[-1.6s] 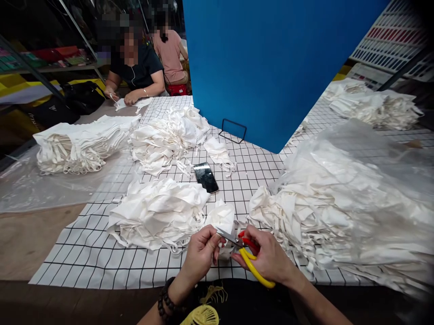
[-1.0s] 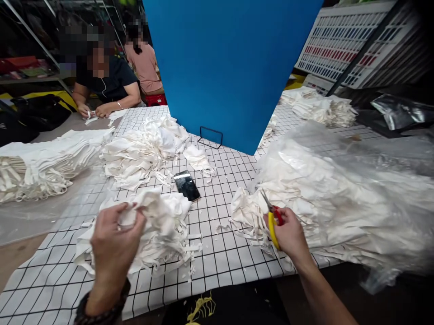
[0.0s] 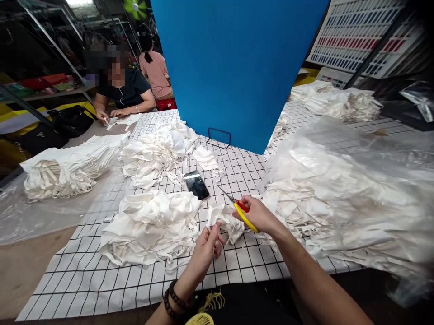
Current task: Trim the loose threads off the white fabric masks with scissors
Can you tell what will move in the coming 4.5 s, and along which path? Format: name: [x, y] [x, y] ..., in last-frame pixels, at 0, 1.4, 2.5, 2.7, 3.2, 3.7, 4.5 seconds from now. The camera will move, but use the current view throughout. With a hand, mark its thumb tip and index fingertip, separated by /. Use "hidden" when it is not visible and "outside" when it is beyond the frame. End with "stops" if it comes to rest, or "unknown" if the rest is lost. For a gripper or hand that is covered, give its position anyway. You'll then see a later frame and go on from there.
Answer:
red and yellow scissors: [239, 209] [242, 224] [251, 252] [250, 251] [250, 251] [271, 232] [258, 199]
white fabric mask: [225, 222] [228, 231] [231, 224] [231, 223] [231, 224] [225, 230] [230, 230]
left hand: [216, 225]/[222, 225] [216, 235]/[226, 243] [227, 241]/[232, 256] [226, 242]/[234, 253] [226, 242]/[233, 254] [185, 220]/[188, 225] [239, 243]/[238, 241]
right hand: [233, 214]/[242, 209] [232, 233]/[241, 222] [239, 269]/[252, 249] [240, 264]/[255, 251] [241, 262]/[256, 251] [261, 235]/[269, 230] [245, 210]/[251, 207]

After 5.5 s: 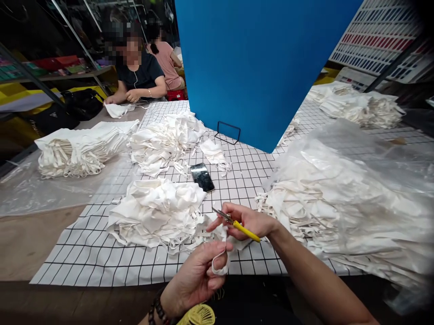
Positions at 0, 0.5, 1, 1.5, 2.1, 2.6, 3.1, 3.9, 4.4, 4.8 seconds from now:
red and yellow scissors: [235, 224] [207, 244] [229, 185] [251, 226] [251, 244] [251, 246] [253, 249] [254, 249] [268, 242] [289, 211]
white fabric mask: [218, 237] [228, 244] [216, 216] [215, 216] [219, 217] [219, 218] [220, 218] [222, 219] [221, 218] [173, 185]
left hand: [224, 243]/[231, 247] [219, 270]/[221, 279] [204, 237]/[208, 242] [213, 229]/[221, 234] [225, 241]/[231, 249] [226, 242]/[229, 253] [229, 243]/[234, 254] [230, 243]/[236, 253] [226, 233]/[225, 221] [171, 190]/[161, 187]
right hand: [228, 237]/[228, 221] [231, 256]/[210, 244] [215, 195]/[220, 181] [236, 235]/[246, 223] [244, 259]/[254, 240] [242, 262]/[255, 245] [248, 255]/[261, 247] [246, 255]/[259, 248] [260, 244]/[277, 244] [290, 214]/[293, 212]

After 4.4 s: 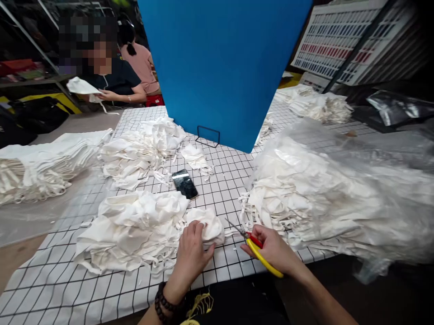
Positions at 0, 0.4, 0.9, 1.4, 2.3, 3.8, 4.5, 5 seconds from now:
red and yellow scissors: [252, 243] [269, 209] [225, 247] [218, 288] [253, 212] [241, 217] [239, 241] [240, 243]
white fabric mask: [205, 226] [150, 199] hidden hidden hidden hidden hidden hidden
white fabric mask: hidden hidden [258, 215] [259, 209] [251, 204] [221, 223] [216, 225] [217, 226]
left hand: [212, 240]/[210, 228] [148, 205]/[137, 203] [231, 215]/[235, 232] [245, 212]/[249, 210] [226, 212]/[228, 209] [209, 228]/[212, 239] [215, 231]/[221, 236] [216, 234]/[221, 238]
right hand: [244, 247]/[260, 243] [271, 211]/[273, 209] [232, 253]/[230, 249] [207, 318]/[214, 278] [254, 214]/[255, 211] [233, 227]/[242, 216] [232, 256]/[243, 238] [231, 258]/[243, 241]

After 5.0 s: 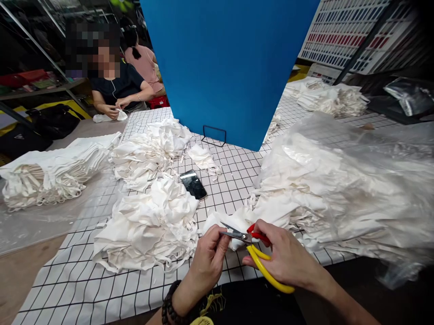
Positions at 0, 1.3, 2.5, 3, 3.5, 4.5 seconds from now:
red and yellow scissors: [254, 245] [273, 216] [239, 220] [231, 201] [226, 192] [229, 198]
white fabric mask: [229, 227] [230, 226] [208, 226] [202, 222] [202, 227] [210, 227]
left hand: [229, 235]/[234, 240] [203, 228]/[206, 229] [165, 236]/[169, 243] [212, 241]/[215, 240] unknown
right hand: [245, 260]/[257, 242] [257, 221]/[265, 218] [239, 230]/[239, 220] [220, 211]/[229, 204] [214, 204]/[225, 193] [221, 207]/[229, 197]

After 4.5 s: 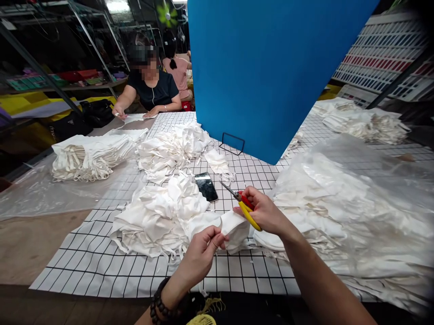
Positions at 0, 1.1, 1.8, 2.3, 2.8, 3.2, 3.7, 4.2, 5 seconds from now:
red and yellow scissors: [243, 204] [256, 248] [255, 251] [254, 253] [302, 230] [270, 245] [291, 230] [265, 240] [242, 280]
white fabric mask: [220, 227] [210, 228] [211, 226] [212, 227] [176, 207] hidden hidden hidden hidden
white fabric mask: hidden hidden hidden hidden hidden hidden [240, 225] [230, 228] [242, 231]
left hand: [224, 234]/[227, 243] [230, 238]/[233, 249] [232, 240]/[236, 250] [232, 243]/[237, 251] [136, 182]/[142, 181] [215, 220]/[214, 204] [222, 216]/[223, 218] [214, 219]/[218, 217] [240, 234]/[240, 247]
right hand: [234, 210]/[242, 203] [245, 265]/[257, 246] [245, 262]/[260, 250] [244, 263]/[263, 254] [285, 230]/[295, 230] [268, 251]/[268, 244] [285, 236]/[290, 226] [258, 241]/[263, 234] [248, 279]/[245, 270]

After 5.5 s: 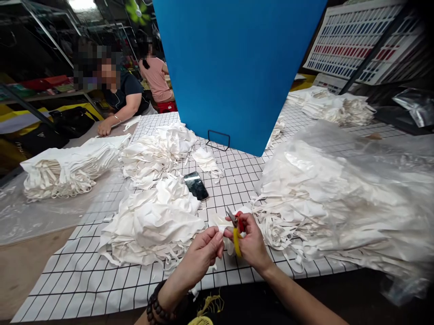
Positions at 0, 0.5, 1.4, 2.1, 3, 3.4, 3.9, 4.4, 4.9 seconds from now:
red and yellow scissors: [237, 229] [234, 233] [249, 246] [249, 248] [249, 249] [248, 248] [261, 231] [282, 190] [244, 219]
white fabric mask: [224, 229] [223, 224] [233, 224] [233, 224] [234, 224] [236, 223] [217, 226] [221, 225] [208, 220]
left hand: [225, 232]/[229, 242] [222, 233]/[226, 244] [225, 231]/[230, 243] [224, 234]/[228, 246] [226, 235]/[229, 247] [226, 234]/[230, 246] [180, 218]/[182, 221] [170, 227]/[175, 232] [176, 229]/[178, 235]
right hand: [226, 231]/[235, 223] [224, 231]/[233, 222] [242, 258]/[252, 244] [238, 258]/[251, 245] [241, 255]/[254, 247] [240, 253]/[255, 247] [251, 236]/[259, 228] [261, 197]/[262, 198] [241, 224]/[245, 218]

